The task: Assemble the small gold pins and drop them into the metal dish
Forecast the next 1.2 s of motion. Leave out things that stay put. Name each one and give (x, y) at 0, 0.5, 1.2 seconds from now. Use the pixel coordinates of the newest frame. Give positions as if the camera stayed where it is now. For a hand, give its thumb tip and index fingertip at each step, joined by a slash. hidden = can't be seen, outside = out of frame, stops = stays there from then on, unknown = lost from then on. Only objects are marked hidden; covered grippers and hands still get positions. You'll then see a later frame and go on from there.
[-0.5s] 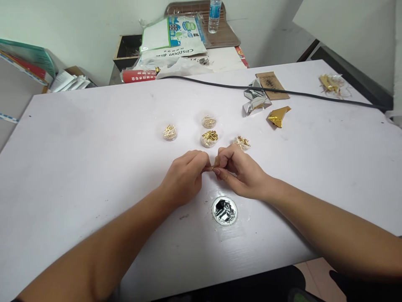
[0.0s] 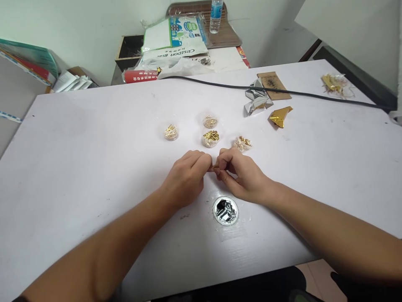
small gold pin: (214, 169) (212, 166) (278, 132)
left hand: (199, 164)/(205, 176) (205, 162)/(205, 174) (208, 161)/(204, 171)
right hand: (221, 172)/(223, 171) (219, 168)/(219, 166) (279, 134)/(280, 131)

